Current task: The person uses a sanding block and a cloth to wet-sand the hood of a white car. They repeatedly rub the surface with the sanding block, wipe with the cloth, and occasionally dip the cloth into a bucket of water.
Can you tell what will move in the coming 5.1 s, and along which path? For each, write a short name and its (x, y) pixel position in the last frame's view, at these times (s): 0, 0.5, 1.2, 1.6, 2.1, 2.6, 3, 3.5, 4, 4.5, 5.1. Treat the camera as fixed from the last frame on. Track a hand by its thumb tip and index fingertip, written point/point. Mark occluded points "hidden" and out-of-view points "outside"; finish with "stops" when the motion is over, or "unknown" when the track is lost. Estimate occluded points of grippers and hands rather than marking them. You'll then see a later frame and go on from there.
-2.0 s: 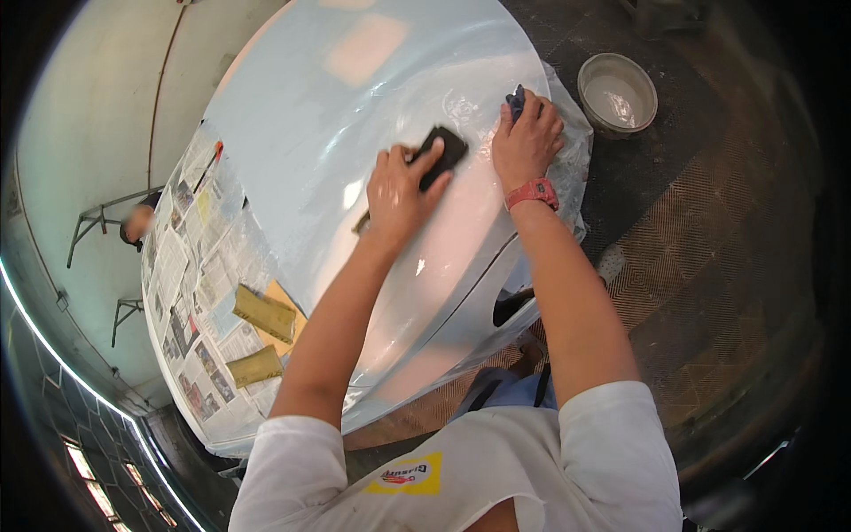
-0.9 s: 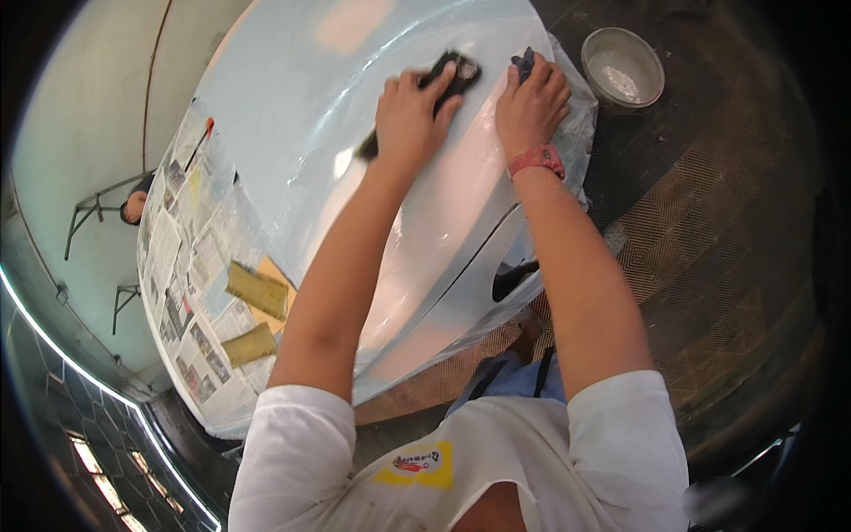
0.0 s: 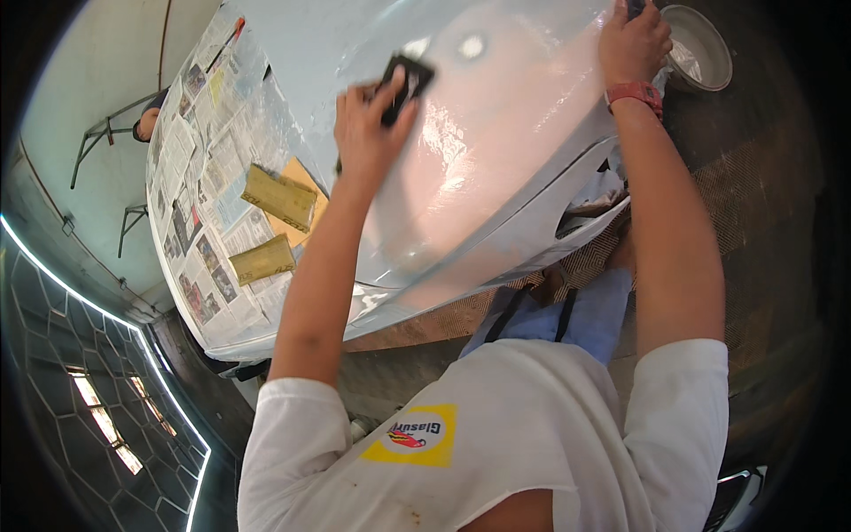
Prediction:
black sanding block with sandpaper: (383, 113) (373, 114) (397, 168) (364, 117) (382, 76) (377, 97) (370, 102) (377, 107) (405, 64) (438, 18) outside
left hand: (414, 108)/(402, 73) (405, 105)/(391, 72) (425, 171)/(415, 134) (394, 116)/(379, 84) (421, 74)/(404, 45) (412, 87)/(396, 55) (406, 91)/(391, 60) (417, 97)/(405, 65) (451, 60)/(439, 28) (486, 9)/outside outside

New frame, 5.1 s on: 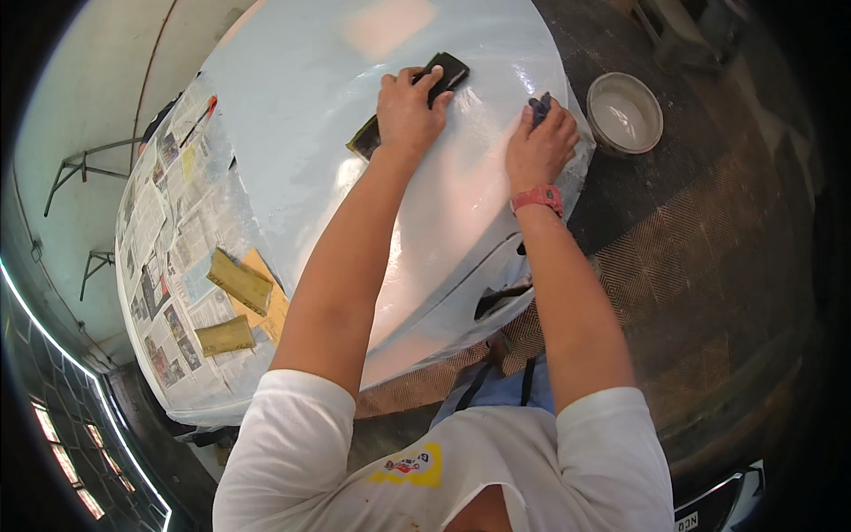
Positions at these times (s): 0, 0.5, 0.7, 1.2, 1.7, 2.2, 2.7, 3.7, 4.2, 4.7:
black sanding block with sandpaper: (408, 105) (356, 238) (342, 242) (344, 248) (344, 248) (344, 248) (344, 248) (337, 247) (439, 180) (322, 262)
dark blue cloth: (540, 110) (640, 206) (709, 351) (687, 230) (629, 127) (604, 153) (653, 38) (357, 367) (408, 350) (402, 348)
left hand: (445, 96)/(438, 71) (377, 240)/(373, 213) (393, 218)/(375, 189) (520, 152)/(486, 113) (517, 162)/(461, 122) (529, 176)/(472, 129) (540, 145)/(499, 115) (344, 353)/(349, 371) (400, 330)/(408, 361) (399, 326)/(403, 362)
right hand: (527, 111)/(550, 103) (630, 206)/(646, 190) (700, 344)/(714, 345) (694, 214)/(696, 217) (632, 129)/(627, 123) (601, 140)/(598, 147) (654, 6)/(635, 15) (359, 247)/(319, 237) (452, 184)/(410, 200) (335, 273)/(306, 279)

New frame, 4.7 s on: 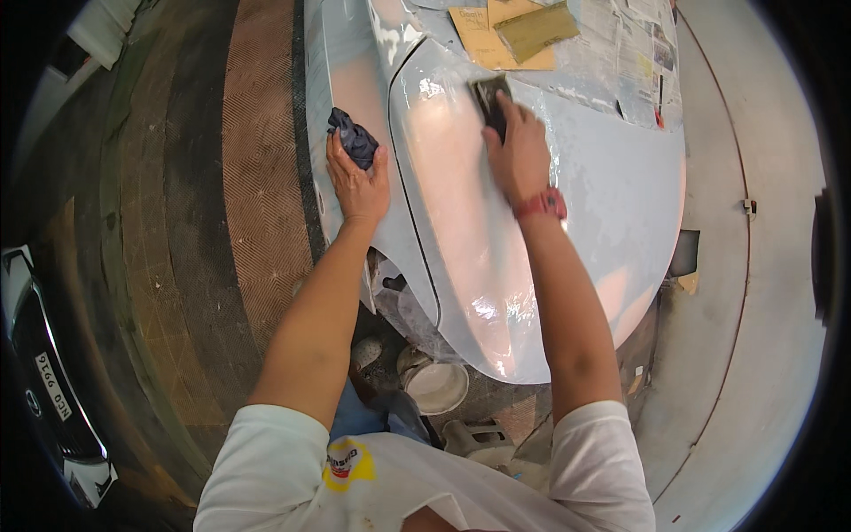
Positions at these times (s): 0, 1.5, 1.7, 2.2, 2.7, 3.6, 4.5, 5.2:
black sanding block with sandpaper: (507, 133) (516, 132) (524, 258) (529, 282) (535, 290) (540, 263) (529, 201) (513, 249)
right hand: (486, 135)/(500, 102) (500, 139)/(511, 99) (510, 270)/(518, 226) (513, 291)/(525, 253) (522, 295)/(533, 258) (523, 265)/(541, 228) (509, 199)/(523, 161) (500, 257)/(507, 213)

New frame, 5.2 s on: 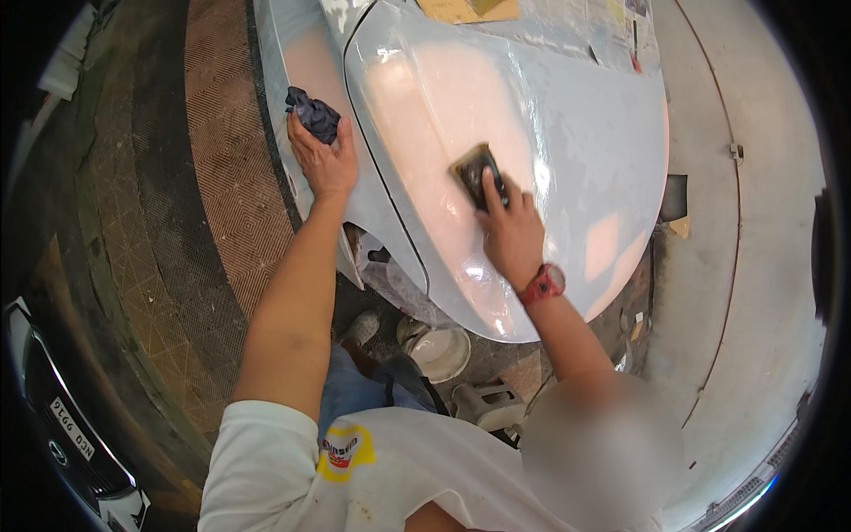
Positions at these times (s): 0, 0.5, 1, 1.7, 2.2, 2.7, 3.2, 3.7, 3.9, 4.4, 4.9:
black sanding block with sandpaper: (497, 205) (524, 245) (535, 244) (541, 174) (552, 198) (547, 201) (555, 208) (538, 160) (503, 229) (508, 223) (530, 235)
left hand: (348, 118)/(291, 109) (346, 120)/(291, 111) (344, 119)/(289, 112) (335, 115)/(282, 111) stops
right hand: (484, 214)/(487, 167) (512, 252)/(515, 211) (520, 249)/(530, 209) (525, 182)/(535, 146) (541, 204)/(553, 171) (537, 211)/(548, 178) (544, 217)/(559, 186) (525, 159)/(535, 125) (490, 231)/(498, 192) (496, 231)/(504, 191) (515, 240)/(526, 203)

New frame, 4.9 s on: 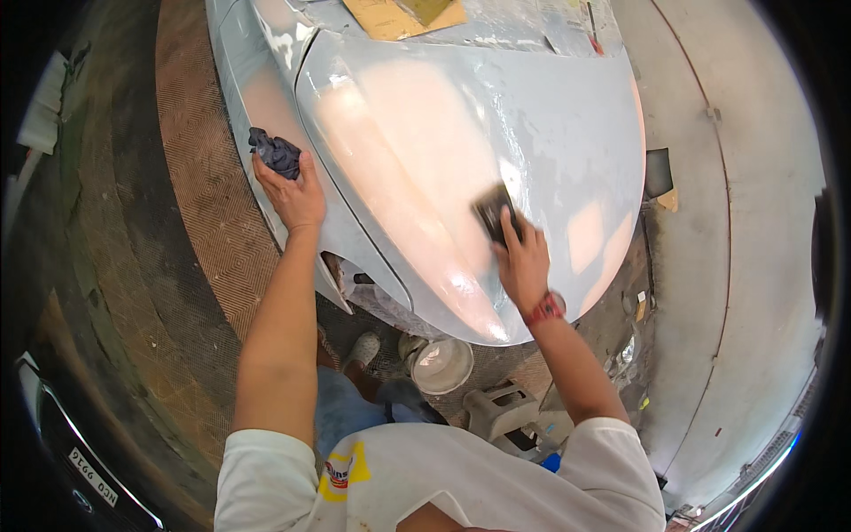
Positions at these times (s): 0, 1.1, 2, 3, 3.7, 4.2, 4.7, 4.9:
black sanding block with sandpaper: (512, 239) (440, 173) (433, 173) (454, 144) (486, 248) (499, 259) stops
dark blue cloth: (277, 154) (285, 153) (286, 161) (277, 162) (256, 205) (560, 330) (496, 210) (470, 295)
left hand: (306, 151)/(255, 153) (319, 152)/(265, 149) (321, 164)/(270, 159) (308, 161)/(261, 161) (271, 204)/(232, 202) (479, 278)/(485, 222) (470, 209)/(495, 173) (433, 167)/(459, 127)
right hand: (498, 246)/(503, 208) (425, 182)/(425, 134) (412, 177)/(410, 126) (442, 152)/(440, 109) (478, 263)/(471, 222) (583, 331)/(570, 306) (536, 197)/(511, 197) (502, 282)/(488, 281)

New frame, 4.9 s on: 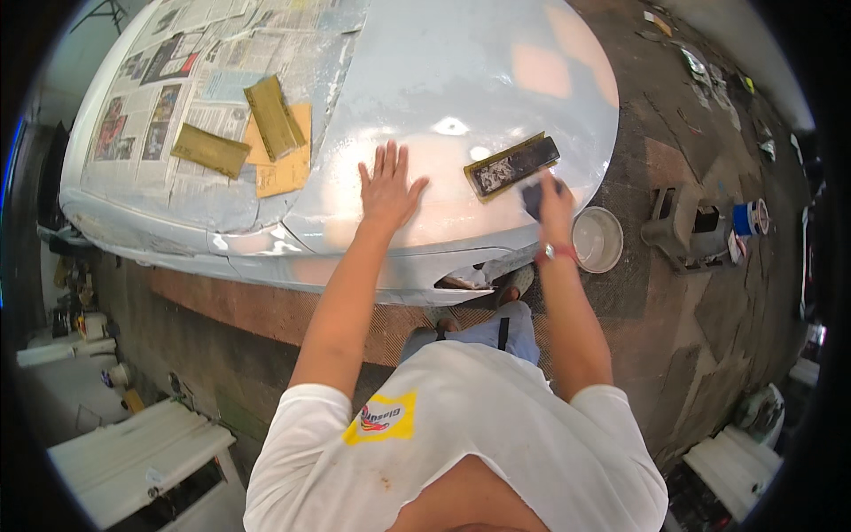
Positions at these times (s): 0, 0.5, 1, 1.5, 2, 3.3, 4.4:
black sanding block with sandpaper: (512, 165) (512, 165) (512, 165) (512, 165) (484, 164) (414, 144) (387, 177)
dark blue cloth: (537, 199) (579, 322) (595, 402) (632, 282) (578, 179) (568, 177) (571, 180)
left hand: (422, 178)/(400, 143) (451, 194)/(424, 146) (467, 158)/(438, 118) (489, 195)/(466, 159) (511, 183)/(525, 159) (435, 158)/(450, 137) (402, 195)/(418, 170)
right hand: (541, 170)/(537, 177) (530, 461)/(536, 467) (612, 384)/(604, 394) (629, 266)/(626, 271) (568, 173)/(588, 172) (554, 174)/(572, 170) (556, 178)/(577, 175)

